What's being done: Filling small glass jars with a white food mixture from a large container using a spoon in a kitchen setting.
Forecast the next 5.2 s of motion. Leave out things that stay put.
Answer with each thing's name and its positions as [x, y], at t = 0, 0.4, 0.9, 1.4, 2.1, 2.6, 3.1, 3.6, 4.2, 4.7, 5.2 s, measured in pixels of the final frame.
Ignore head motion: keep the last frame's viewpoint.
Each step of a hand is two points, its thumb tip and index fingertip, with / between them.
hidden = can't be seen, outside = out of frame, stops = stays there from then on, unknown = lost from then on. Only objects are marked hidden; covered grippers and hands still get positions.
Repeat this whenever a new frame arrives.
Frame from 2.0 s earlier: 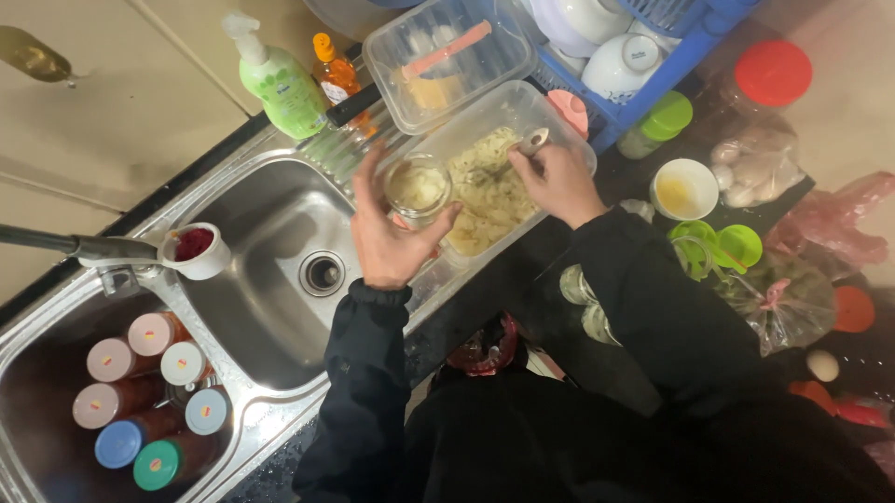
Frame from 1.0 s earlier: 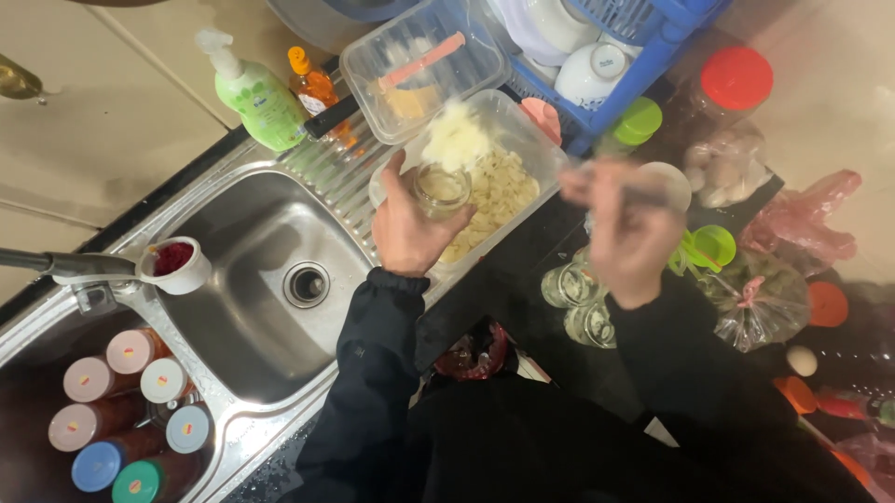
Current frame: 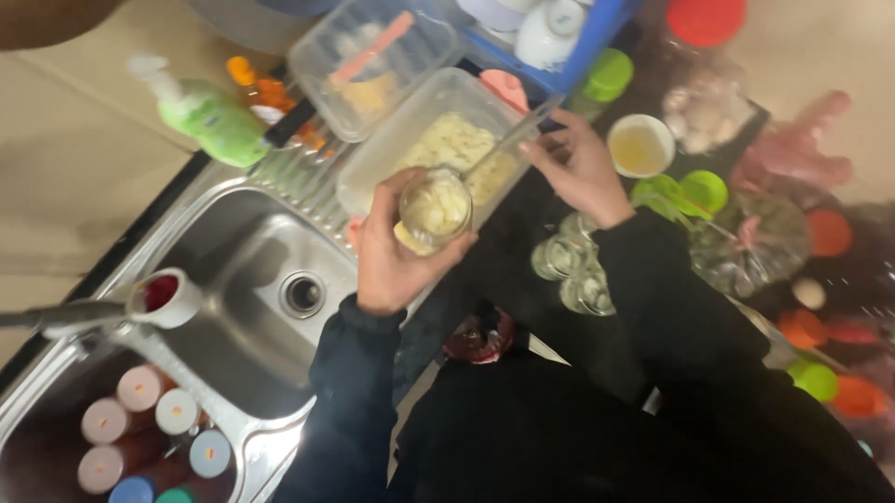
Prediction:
long metal spoon: [501, 144] [503, 156] [503, 156] [503, 156] [460, 177] [470, 235] [491, 197] [526, 148] [499, 141] [475, 170] [511, 156]
small glass jar: [435, 210] [527, 248] [517, 229] stops
small glass jar: [557, 258] [557, 258] [549, 261] [533, 298] [453, 340] [453, 293] [437, 294] [411, 193] [391, 214] [379, 259] [396, 219]
left hand: [478, 236]/[422, 167] [547, 269]/[525, 216] [541, 249]/[507, 197] [577, 307]/[531, 261] [490, 353]/[425, 317] [479, 311]/[410, 272] [470, 312]/[404, 280] [442, 226]/[372, 197] [431, 236]/[351, 200] [420, 270]/[342, 239] [435, 236]/[350, 197]
right hand: [526, 149]/[549, 121] [626, 234]/[626, 215] [564, 282]/[571, 226] [534, 326]/[547, 259] [466, 180]/[459, 175] [481, 230]/[477, 230] [540, 147]/[516, 168] [616, 172]/[580, 151] [524, 150]/[512, 145] [510, 142]/[494, 147] [566, 128]/[548, 130]

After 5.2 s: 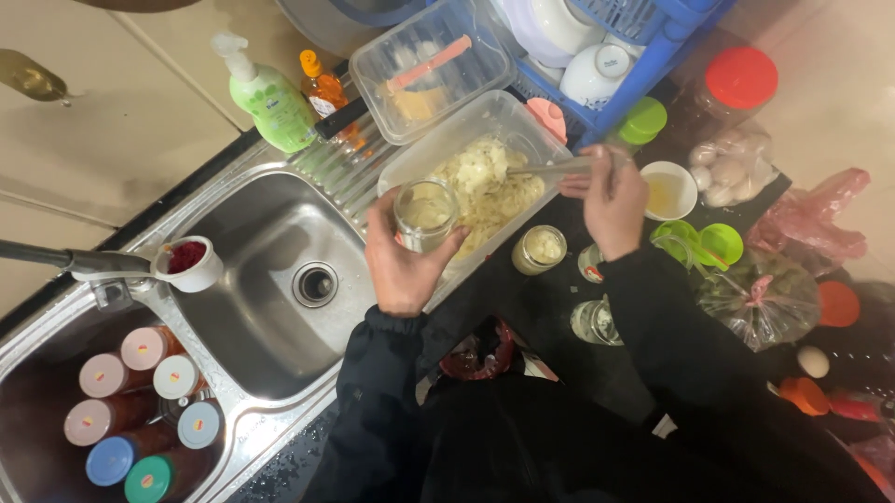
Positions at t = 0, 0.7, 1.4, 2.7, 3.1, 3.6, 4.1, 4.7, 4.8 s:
long metal spoon: [548, 169] [557, 186] [514, 186] [572, 153] [521, 181] [579, 137] [573, 148] [546, 174] [534, 176]
small glass jar: [425, 215] [457, 183] [419, 195] [440, 177] [427, 185] [454, 179] [450, 186] [475, 204] [500, 242]
left hand: [468, 229]/[396, 180] [493, 206]/[437, 166] [455, 212]/[385, 160] [484, 197]/[414, 131] [466, 199]/[389, 143] [482, 197]/[408, 139] [482, 199]/[412, 132] [526, 233]/[480, 157] [549, 275]/[517, 196]
right hand: [607, 148]/[587, 149] [614, 257]/[598, 228] [534, 172]/[526, 173] [609, 171]/[594, 162] [564, 158]/[551, 161] [660, 150]/[626, 143] [628, 184]/[613, 170] [611, 174]/[640, 156] [654, 200]/[665, 188]

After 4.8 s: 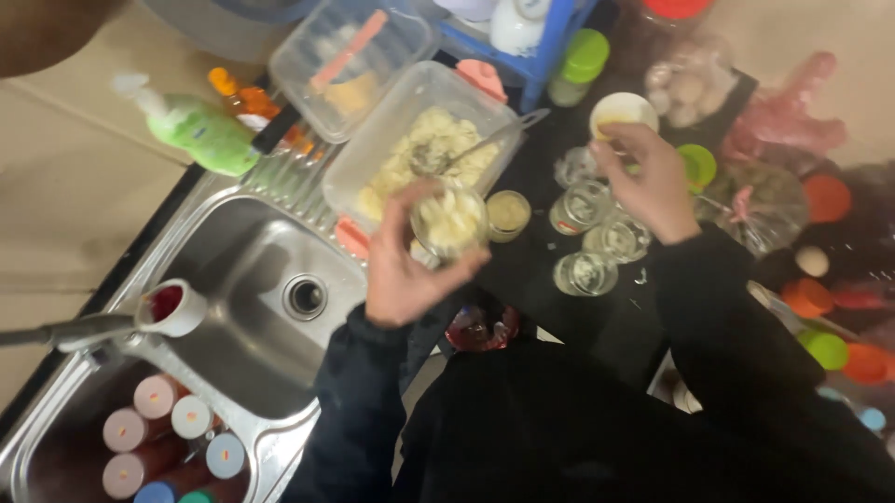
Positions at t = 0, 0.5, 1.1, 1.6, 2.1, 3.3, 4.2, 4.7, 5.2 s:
long metal spoon: [478, 144] [478, 144] [478, 144] [478, 144] [431, 183] [494, 121] [499, 128] [448, 164] [510, 93]
small glass jar: [449, 224] [537, 266] [540, 245] stops
small glass jar: [583, 274] [583, 274] [588, 289] [480, 316] [439, 318] [378, 221] [399, 174] [393, 193] [392, 183]
left hand: [488, 253]/[436, 180] [548, 276]/[547, 236] [591, 305]/[558, 225] [523, 330]/[467, 282] [464, 331]/[403, 299] [415, 233]/[334, 204] [420, 195]/[354, 148] [418, 208]/[371, 185] [415, 198]/[337, 159]
right hand: [594, 144]/[605, 128] [620, 273]/[628, 244] [583, 321]/[604, 256] [527, 149]/[541, 130] [439, 175]/[437, 177] [565, 93]/[539, 98] [542, 167]/[523, 153] [467, 163]/[459, 163] [584, 61]/[557, 64]

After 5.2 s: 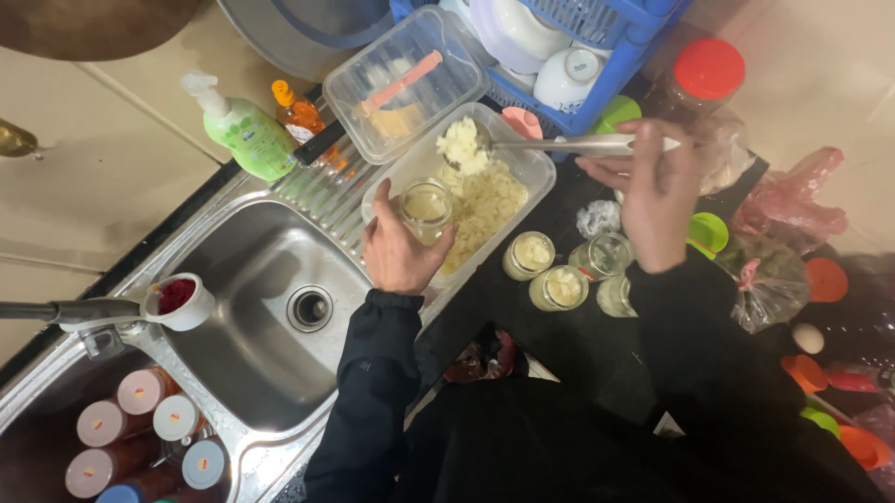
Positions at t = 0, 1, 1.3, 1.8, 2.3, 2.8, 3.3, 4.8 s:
long metal spoon: [562, 145] [514, 184] [513, 182] [529, 188] [516, 183] [532, 180] [532, 180] [497, 204]
small glass jar: [425, 210] [418, 195] [414, 202] [430, 194] [422, 192] [554, 271] [612, 329] [592, 326]
small glass jar: [615, 296] [615, 296] [615, 296] [615, 296] [615, 296] [615, 296] [617, 291] [405, 306]
left hand: [453, 227]/[386, 181] [458, 208]/[399, 160] [449, 216]/[393, 169] [459, 213]/[407, 169] [460, 206]/[404, 158] [585, 305]/[555, 230] [608, 346]/[627, 304] [447, 318]/[377, 282]
right hand: [650, 130]/[620, 128] [538, 191]/[530, 188] [569, 170]/[555, 164] [597, 231]/[583, 217] [550, 184]/[540, 177] [697, 248]/[703, 238] [625, 299]/[665, 271] [543, 168]/[525, 170]

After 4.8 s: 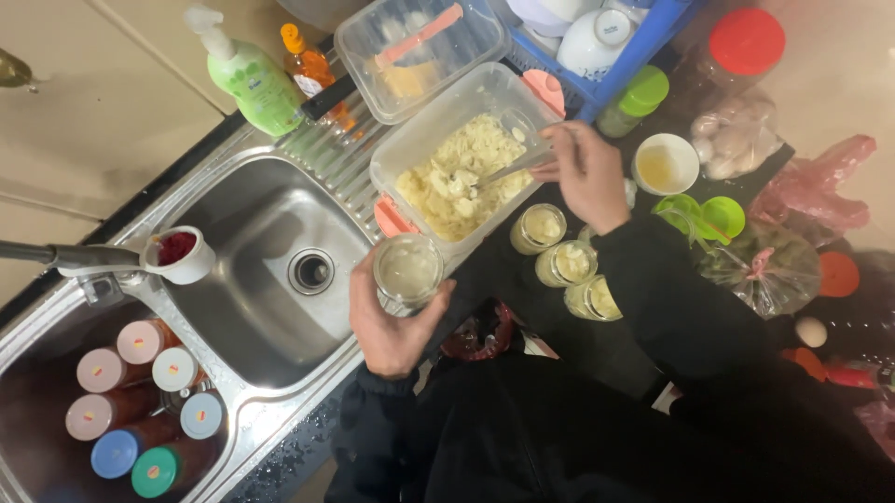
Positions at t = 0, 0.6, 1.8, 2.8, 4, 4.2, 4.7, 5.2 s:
long metal spoon: [510, 169] [592, 93] [524, 159] [589, 114] [544, 149] stops
small glass jar: [407, 272] [430, 164] [412, 176] [445, 168] [716, 277] [713, 300] [643, 292] [634, 284]
small glass jar: [609, 235] [609, 235] [609, 235] [609, 235] [609, 235] [609, 235] [617, 235] [640, 202]
left hand: [452, 282]/[382, 240] [456, 200]/[407, 139] [447, 195]/[382, 135] [481, 188]/[425, 118] [612, 248]/[604, 177] [500, 182]/[488, 135] [617, 268]/[633, 200] [655, 238]/[674, 156]
right hand: [562, 132]/[543, 134] [712, 87]/[684, 73] [587, 131]/[566, 128] [686, 159]/[666, 136] [704, 302]/[761, 239] [709, 315]/[764, 268] [655, 310]/[688, 263] [704, 305]/[716, 271]

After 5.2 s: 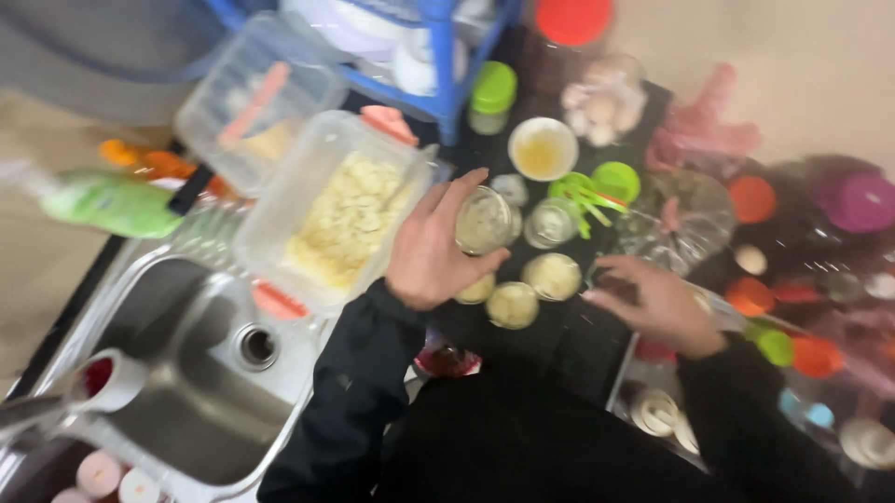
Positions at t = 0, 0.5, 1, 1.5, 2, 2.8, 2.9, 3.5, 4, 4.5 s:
long metal spoon: [403, 182] [385, 189] [343, 239] [379, 171] [388, 143] [381, 188] [379, 197] [386, 155] [330, 225] [375, 189]
small glass jar: [485, 221] [285, 331] [288, 325] [286, 302] [320, 230] [299, 241] [291, 240] [275, 248] [308, 226] [290, 241]
left hand: [500, 258]/[485, 176] [316, 345]/[245, 301] [318, 337]/[239, 294] [315, 316]/[240, 281] [344, 256]/[286, 220] [322, 261]/[249, 213] [319, 262]/[244, 220] [302, 264]/[218, 231] [336, 252]/[254, 219] [320, 263]/[236, 219]
right hand: [584, 298]/[591, 259] [382, 174]/[390, 163] [331, 225]/[327, 223] [412, 151]/[400, 143] [448, 150]/[442, 124] [396, 196]/[386, 187] [378, 207]/[371, 197] [429, 131]/[414, 124] [392, 303]/[376, 300] [396, 194]/[387, 186]

